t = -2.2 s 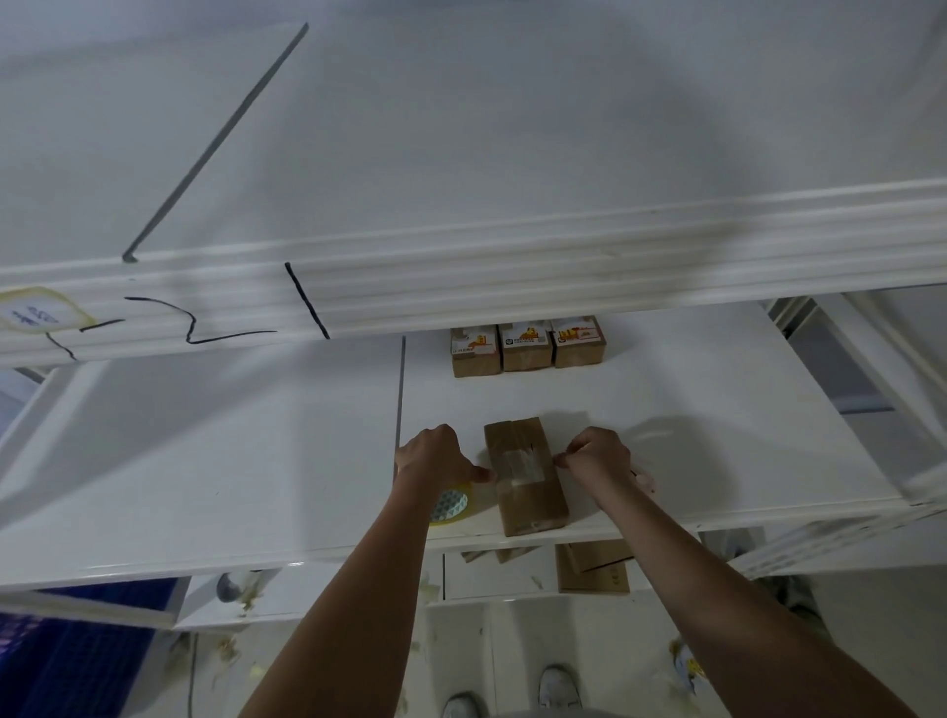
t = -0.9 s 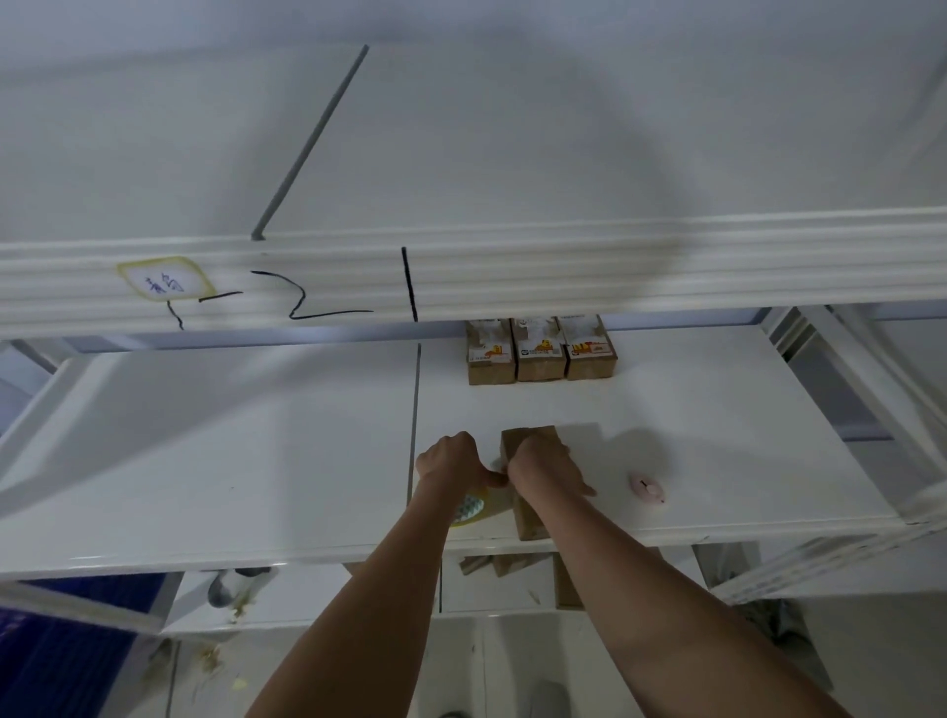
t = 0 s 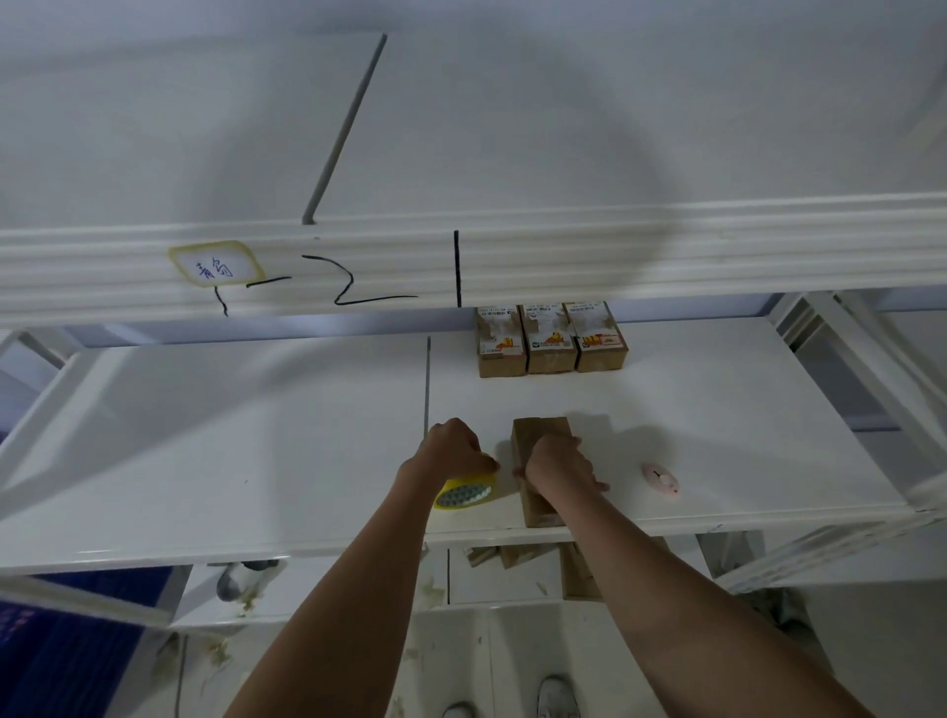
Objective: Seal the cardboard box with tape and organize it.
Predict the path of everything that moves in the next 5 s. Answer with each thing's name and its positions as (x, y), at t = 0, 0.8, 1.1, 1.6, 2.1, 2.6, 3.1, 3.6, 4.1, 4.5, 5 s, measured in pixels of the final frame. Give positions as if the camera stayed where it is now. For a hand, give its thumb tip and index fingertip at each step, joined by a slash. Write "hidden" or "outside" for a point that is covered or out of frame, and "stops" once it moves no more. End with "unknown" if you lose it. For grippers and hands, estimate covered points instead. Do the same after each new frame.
brown cardboard box with white shipping label: (543, 471) (542, 471) (543, 471) (553, 467) (544, 475) (552, 476) (574, 480) (568, 478) stops
yellow roll of packing tape: (463, 489) (449, 489) (453, 487) (459, 479) (449, 485) (455, 484) (495, 488) (501, 491) (503, 494) (493, 492) (488, 484)
left hand: (496, 463)/(477, 460) (490, 465)/(451, 453) (495, 469)/(454, 453) (478, 448)/(449, 464) (480, 453)/(450, 460) (498, 460)/(463, 458) (534, 466)/(496, 466) (542, 470)/(503, 462) (535, 467)/(501, 463) (536, 466)/(492, 468) (514, 452)/(482, 465)
right hand: (516, 473)/(585, 441) (514, 476)/(558, 455) (510, 474)/(555, 456) (529, 449)/(563, 446) (531, 459)/(556, 467) (551, 461)/(561, 479) (587, 469)/(582, 442) (565, 463)/(570, 477) (557, 467)/(552, 459) (551, 468)/(562, 457) (545, 464)/(577, 470)

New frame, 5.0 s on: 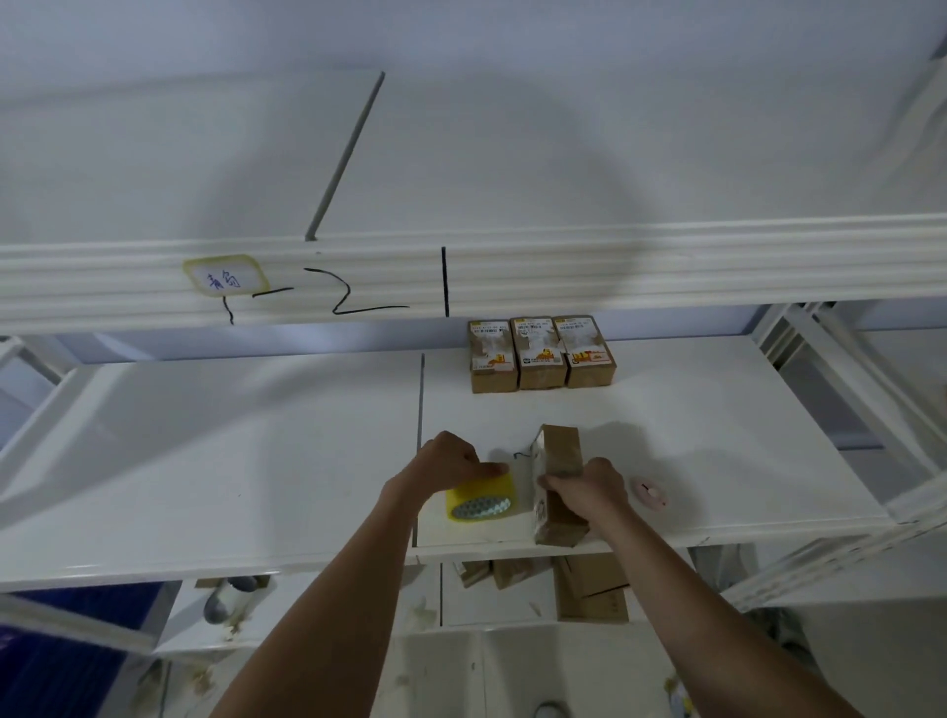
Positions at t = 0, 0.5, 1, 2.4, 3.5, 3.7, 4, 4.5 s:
brown cardboard box with white shipping label: (558, 486) (542, 475) (542, 467) (531, 463) (543, 461) (540, 461) (538, 458) (532, 466)
yellow roll of packing tape: (479, 496) (466, 491) (453, 492) (462, 492) (468, 489) (470, 486) (466, 478) (472, 476)
left hand: (505, 464)/(474, 478) (487, 458)/(467, 463) (490, 461)/(465, 462) (473, 465)/(455, 478) (495, 455)/(461, 471) (496, 448)/(465, 463) (498, 442)/(463, 455) (501, 449)/(477, 453)
right hand: (535, 476)/(566, 482) (526, 473)/(545, 474) (537, 464)/(547, 465) (524, 473)/(529, 459) (545, 458)/(530, 452) (545, 457)/(529, 451) (549, 447)/(529, 450) (504, 460)/(522, 459)

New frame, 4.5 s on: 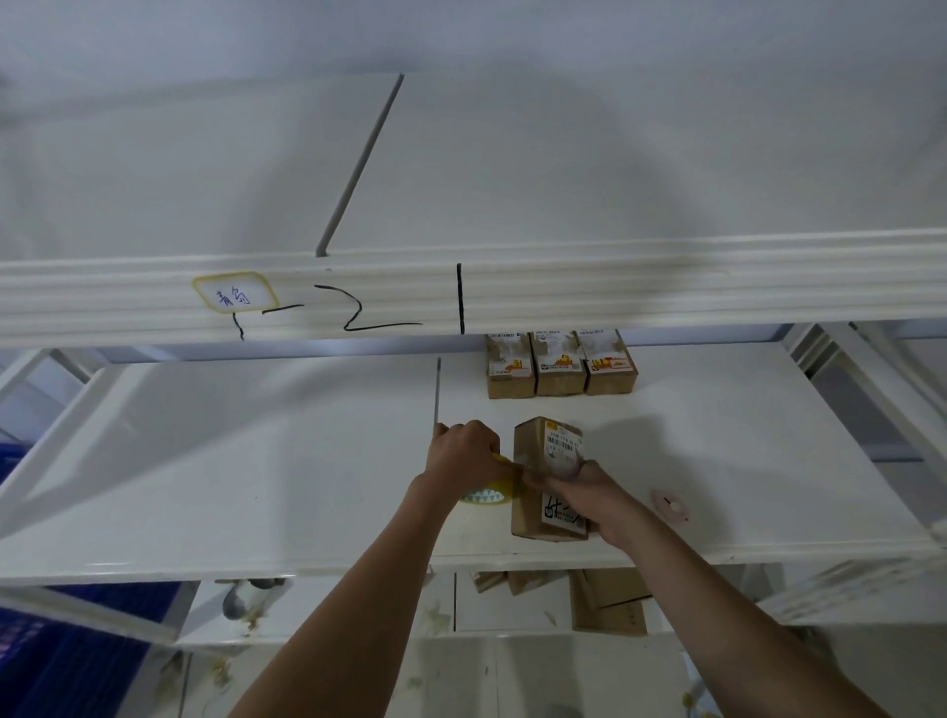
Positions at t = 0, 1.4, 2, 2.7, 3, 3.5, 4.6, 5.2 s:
brown cardboard box with white shipping label: (549, 478) (550, 471) (543, 478) (547, 471) (549, 466) (548, 465) (564, 461) (550, 464)
yellow roll of packing tape: (487, 486) (482, 487) (482, 489) (454, 487) (460, 490) (470, 478) (459, 491) (467, 489)
left hand: (517, 459)/(492, 462) (524, 462)/(490, 460) (523, 464)/(498, 466) (497, 459)/(465, 464) (502, 457)/(468, 463) (520, 460)/(481, 463) (503, 463)/(464, 470) (511, 468)/(473, 470)
right hand: (520, 472)/(538, 470) (553, 460)/(539, 468) (531, 471)/(540, 467) (545, 467)/(545, 461) (547, 463)/(546, 456) (531, 447)/(537, 439) (552, 466)/(548, 445) (549, 446)/(535, 450)

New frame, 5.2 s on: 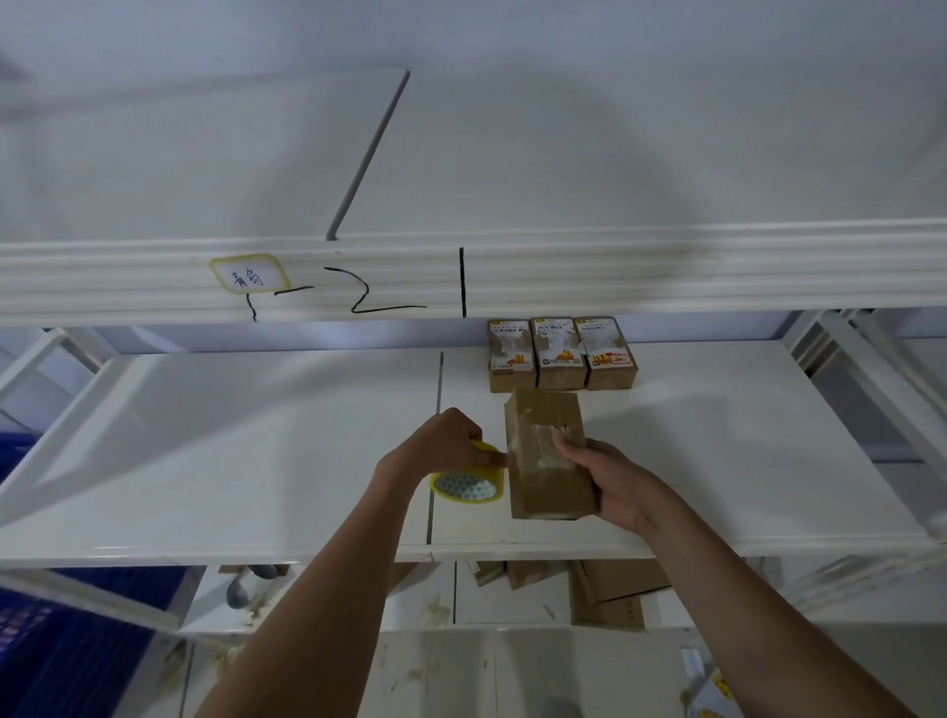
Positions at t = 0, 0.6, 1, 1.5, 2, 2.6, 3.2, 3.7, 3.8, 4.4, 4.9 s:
brown cardboard box with white shipping label: (549, 454) (540, 457) (554, 454) (560, 449) (582, 452) (556, 446) (540, 442) (544, 431) (547, 432) (562, 437) (555, 433)
yellow roll of packing tape: (468, 478) (473, 474) (487, 470) (472, 472) (492, 470) (486, 471) (473, 459) (481, 447) (482, 452) (455, 464) (449, 471)
left hand: (511, 458)/(473, 460) (515, 451)/(480, 457) (502, 449)/(489, 454) (509, 442)/(471, 448) (504, 447)/(491, 456) (522, 446)/(493, 452) (506, 437)/(484, 438) (516, 423)/(492, 430) (514, 424)/(496, 432) (497, 442)/(464, 447) (493, 440)/(459, 445)
right hand: (548, 436)/(535, 441) (514, 455)/(536, 457) (539, 454)/(553, 454) (547, 450)/(556, 444) (572, 452)/(576, 450) (560, 445)/(543, 441) (554, 431)/(538, 434) (524, 432)/(542, 423) (532, 433)/(546, 422) (548, 443)/(560, 427) (549, 437)/(555, 421)

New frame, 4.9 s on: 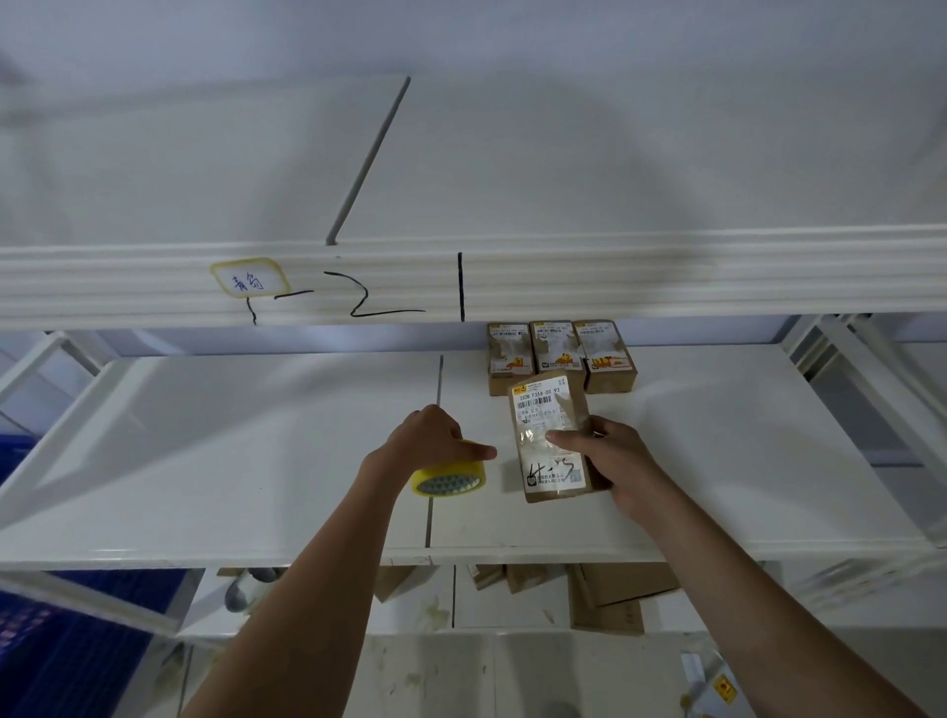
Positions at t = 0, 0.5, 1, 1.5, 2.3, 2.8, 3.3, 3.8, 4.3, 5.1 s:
brown cardboard box with white shipping label: (553, 437) (552, 441) (546, 451) (548, 453) (570, 440) (555, 445) (547, 454) (563, 448) (559, 451) (554, 471)
yellow roll of packing tape: (448, 474) (462, 477) (467, 479) (480, 481) (463, 474) (483, 477) (473, 477) (492, 465) (450, 481) (459, 486)
left hand: (492, 443)/(458, 448) (502, 446)/(470, 452) (511, 450)/(478, 457) (519, 449)/(496, 456) (508, 448)/(466, 456) (524, 450)/(484, 459) (529, 458)/(486, 456) (502, 444)/(486, 454) (494, 455)/(458, 461) (507, 470)/(466, 468)
right hand: (547, 440)/(554, 424) (552, 440)/(543, 426) (561, 431)/(542, 438) (521, 454)/(542, 446) (554, 439)/(563, 429) (556, 446)/(544, 440) (533, 439)/(537, 443) (551, 445)/(558, 440) (555, 453)/(556, 441) (541, 469)/(555, 459)

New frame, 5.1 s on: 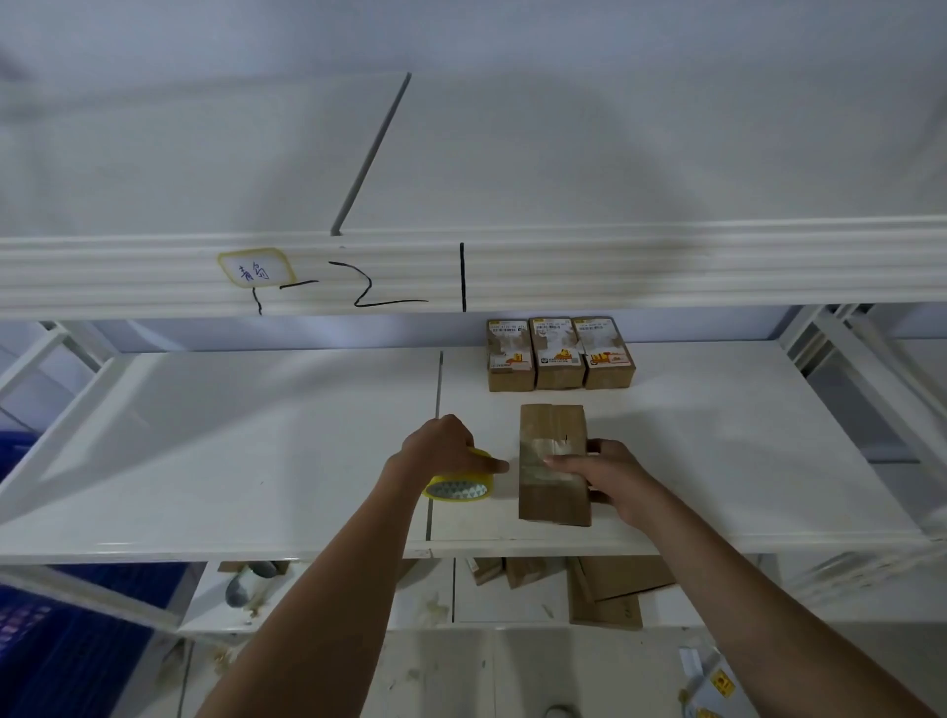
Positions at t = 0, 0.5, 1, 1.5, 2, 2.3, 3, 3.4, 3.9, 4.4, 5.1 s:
brown cardboard box with white shipping label: (553, 463) (565, 479) (554, 479) stops
yellow roll of packing tape: (459, 480) (476, 492) (476, 493) (476, 492) (477, 491) (476, 492) (475, 493) (475, 493) (475, 494) (477, 497) (461, 510)
small pink box cutter: hidden (668, 497) (656, 479) (643, 461) (546, 456) (534, 465) (527, 472) (527, 476) (529, 479) (560, 466) (560, 462)
left hand: (506, 463)/(466, 462) (496, 465)/(472, 470) (498, 464)/(490, 478) (497, 463)/(490, 476) (497, 463)/(492, 476) (493, 464)/(489, 477) (491, 464)/(488, 475) (492, 463)/(488, 476) (495, 463)/(499, 464) (508, 468)/(509, 470) (491, 465)/(487, 472)
right hand: (541, 462)/(554, 452) (546, 473)/(568, 472) (625, 459)/(638, 458) (633, 466)/(635, 481) (531, 444)/(538, 470) (532, 465)/(534, 463) (517, 472)/(525, 466) (518, 477)/(520, 470) (523, 478)/(523, 479) (555, 460)/(561, 461) (558, 460)/(561, 456)

